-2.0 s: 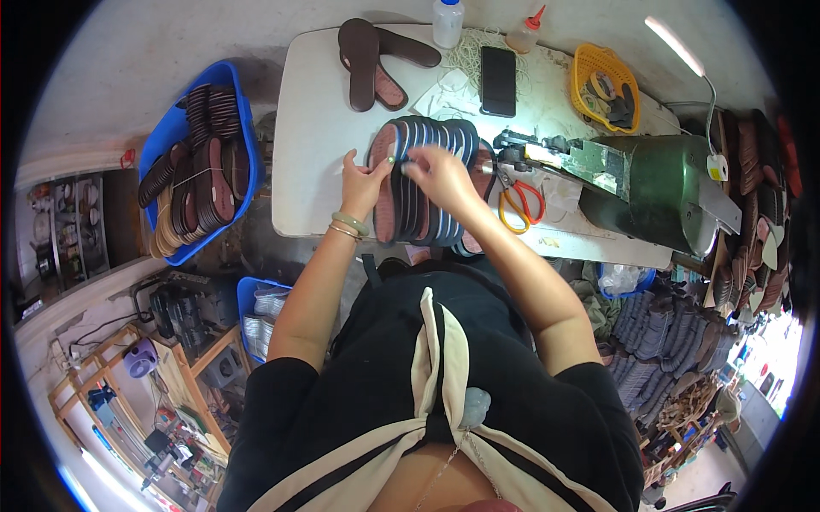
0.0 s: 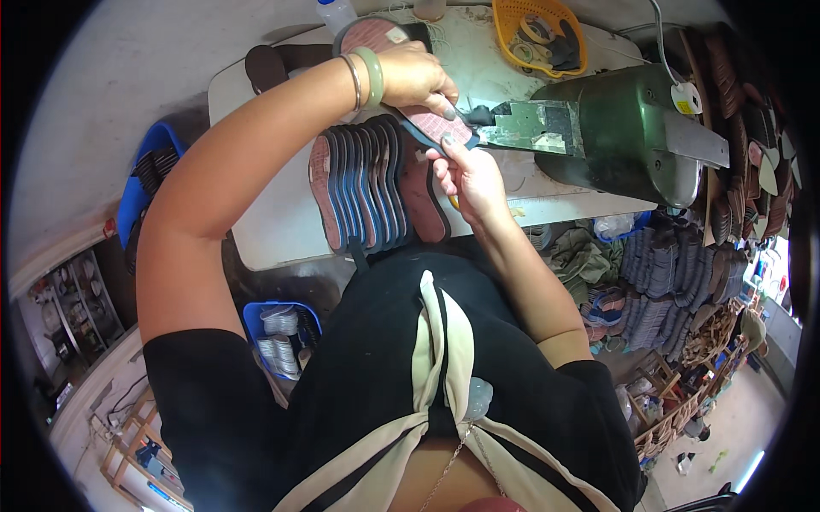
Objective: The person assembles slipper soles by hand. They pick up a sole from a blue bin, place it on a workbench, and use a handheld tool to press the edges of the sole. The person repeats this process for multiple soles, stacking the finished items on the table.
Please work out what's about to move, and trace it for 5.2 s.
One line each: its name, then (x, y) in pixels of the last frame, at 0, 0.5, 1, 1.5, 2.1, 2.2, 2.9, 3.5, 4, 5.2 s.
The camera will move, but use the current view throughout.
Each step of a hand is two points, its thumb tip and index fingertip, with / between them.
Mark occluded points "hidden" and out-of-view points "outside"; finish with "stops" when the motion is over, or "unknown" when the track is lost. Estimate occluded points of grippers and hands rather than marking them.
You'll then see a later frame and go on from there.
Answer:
pink and brown slipper sole: (410, 96) (390, 166) (456, 202) (451, 149) (423, 116) (417, 116) (404, 161) (448, 160) (434, 138) (289, 73)
pink and brown slipper sole: (325, 189) (325, 189) (325, 189) (325, 189) (325, 189) (325, 189) (325, 189) (325, 189) (325, 189) (393, 174)
left hand: (448, 117)/(448, 101) (443, 125)/(440, 105) (448, 127)/(429, 109) (432, 80)/(406, 66) (440, 125)/(446, 81) (436, 125)/(443, 94) (434, 127)/(419, 101) (446, 113)/(409, 85) (426, 90)/(401, 74) (401, 183)/(409, 177)
right hand: (450, 139)/(430, 157) (468, 144)/(454, 159) (439, 264)/(416, 259) (445, 208)/(432, 212) (445, 160)/(429, 174) (449, 152)/(434, 170) (462, 133)/(446, 156) (461, 193)/(445, 178) (462, 181)/(450, 161) (418, 186)/(427, 165)

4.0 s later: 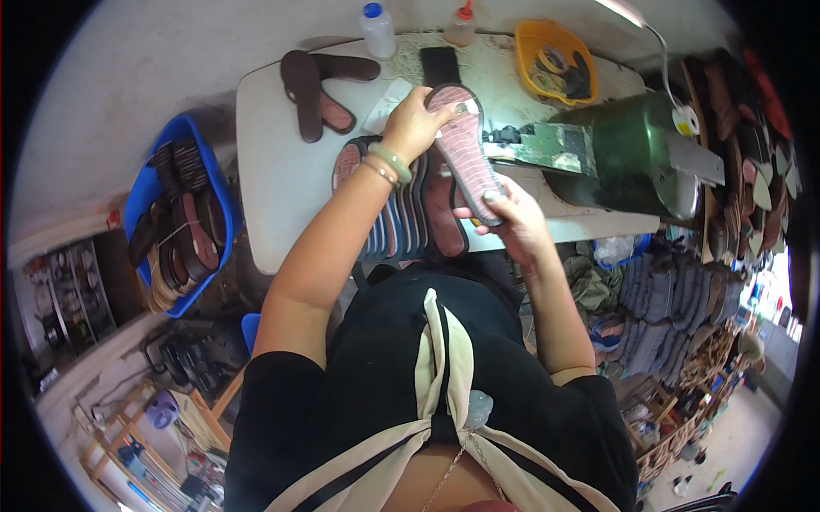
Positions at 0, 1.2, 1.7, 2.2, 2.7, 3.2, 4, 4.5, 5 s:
pink and brown slipper sole: (466, 151) (324, 81) stops
pink and brown slipper sole: (346, 170) (429, 178) (476, 151) (472, 132) (439, 114) (420, 174) (483, 182) (467, 145) (454, 136)
left hand: (455, 109)/(430, 92) (430, 192)/(438, 187) (468, 142)/(456, 128) (490, 134)/(474, 66) (474, 133)/(473, 121) (472, 141)/(471, 120) (472, 116)/(443, 94) (448, 86)/(420, 70) (464, 141)/(476, 115)
right hand: (490, 192)/(477, 175) (446, 196)/(455, 177) (485, 198)/(504, 156) (492, 175)/(476, 184) (481, 152)/(466, 169) (487, 171)/(471, 181) (478, 235)/(462, 235) (467, 191)/(455, 194) (478, 160)/(465, 172)

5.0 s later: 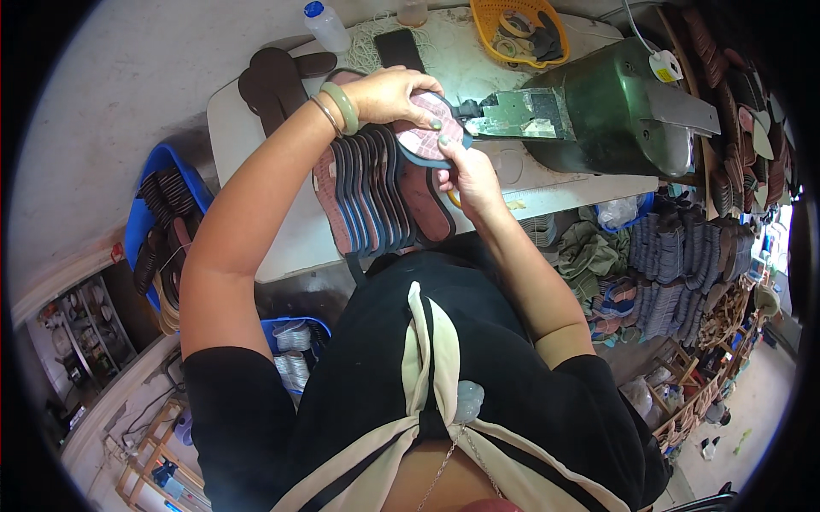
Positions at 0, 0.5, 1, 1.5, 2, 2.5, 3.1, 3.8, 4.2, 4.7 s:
pink and brown slipper sole: (413, 120) (399, 131) (426, 166) (440, 148) (419, 134) (338, 157) (340, 162) (357, 181) (370, 191) (366, 185)
left hand: (426, 123)/(437, 93) (425, 120)/(408, 96) (437, 121)/(405, 97) (435, 106)/(398, 86) (398, 76)/(399, 83) (335, 145)/(353, 169) (351, 169)/(348, 156) (360, 173)/(363, 158) (374, 182)/(372, 162) (382, 212)/(362, 173)
right hand: (444, 140)/(433, 155) (451, 127)/(437, 150) (450, 158)/(438, 168) (458, 178)/(443, 167) (446, 164)/(425, 155) (388, 194)/(383, 191) (366, 252)/(370, 247) (374, 273)/(377, 258) (380, 282)/(389, 268) (379, 290)/(386, 277)

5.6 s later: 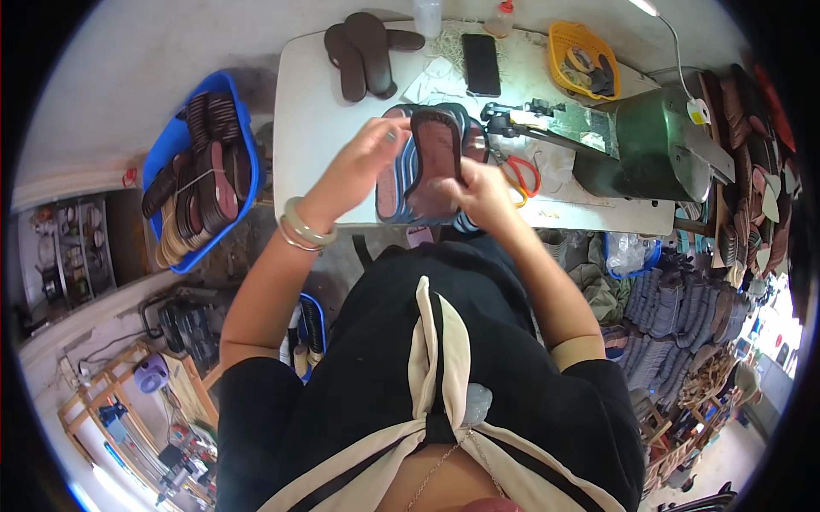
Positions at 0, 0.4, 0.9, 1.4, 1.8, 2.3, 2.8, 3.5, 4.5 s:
pink and brown slipper sole: (436, 164) (449, 181) (462, 179) (463, 168) (368, 158) (372, 54) stops
pink and brown slipper sole: (388, 179) (388, 179) (388, 179) (388, 179) (388, 179) (388, 179) (402, 153) (488, 128) (520, 83)
left hand: (404, 131)/(422, 130) (494, 125)/(494, 110) (510, 118)/(498, 103) (486, 107)/(475, 88) (302, 127)/(383, 146) (346, 83)/(330, 82) (402, 168)/(380, 154) (474, 145)/(480, 139) (518, 105)/(505, 60)
right hand: (435, 179)/(439, 170) (476, 162)/(466, 156) (505, 150)/(491, 139) (481, 148)/(469, 141) (404, 161)/(394, 142) (433, 190)/(423, 174) (412, 176)/(422, 157) (477, 182)/(502, 137) (524, 146)/(508, 153)

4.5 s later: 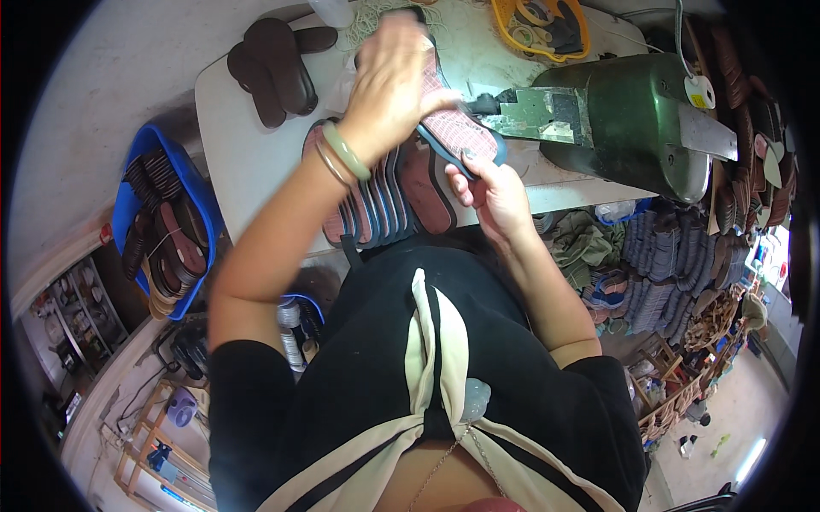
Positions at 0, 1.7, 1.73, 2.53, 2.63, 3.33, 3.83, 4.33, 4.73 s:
pink and brown slipper sole: (433, 105) (460, 176) (459, 172) (431, 111) (435, 112) (406, 117) (420, 161) (450, 145) (457, 121)
left hand: (454, 101)/(427, 45) (454, 105)/(417, 91) (453, 101)/(415, 90) (412, 52)/(373, 28) (451, 77)/(423, 26) (430, 112)/(428, 84) (444, 123)/(419, 93) (446, 103)/(404, 76) (437, 80)/(399, 67)
right hand: (467, 155)/(449, 166) (450, 245)/(427, 242) (448, 239)/(427, 239) (438, 169)/(425, 168) (442, 163)/(429, 163) (459, 128)/(442, 158) (470, 127)/(452, 149) (468, 189)/(450, 176) (495, 175)/(478, 164)

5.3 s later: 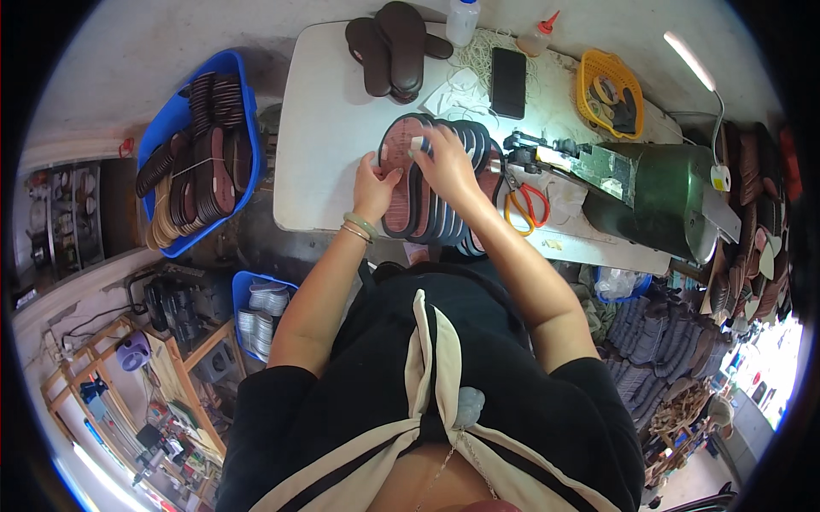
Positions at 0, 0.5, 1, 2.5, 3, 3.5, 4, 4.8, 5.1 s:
pink and brown slipper sole: (400, 175) (443, 194) (501, 177) (538, 113) (520, 132) (519, 185) (558, 198) (555, 145) (543, 140)
left hand: (398, 172)/(372, 155) (424, 191)/(423, 197) (483, 192)/(489, 189) (533, 135)/(532, 127) (533, 139)/(535, 127) (532, 147)/(528, 120) (538, 140)/(509, 114) (541, 95)/(512, 54) (532, 147)/(537, 130)
right hand: (416, 151)/(425, 124) (450, 200)/(456, 184) (500, 194)/(504, 184) (541, 158)/(522, 169) (551, 164)/(536, 176) (529, 195)/(506, 194) (515, 250)/(493, 250) (525, 189)/(510, 189) (532, 177)/(514, 184)

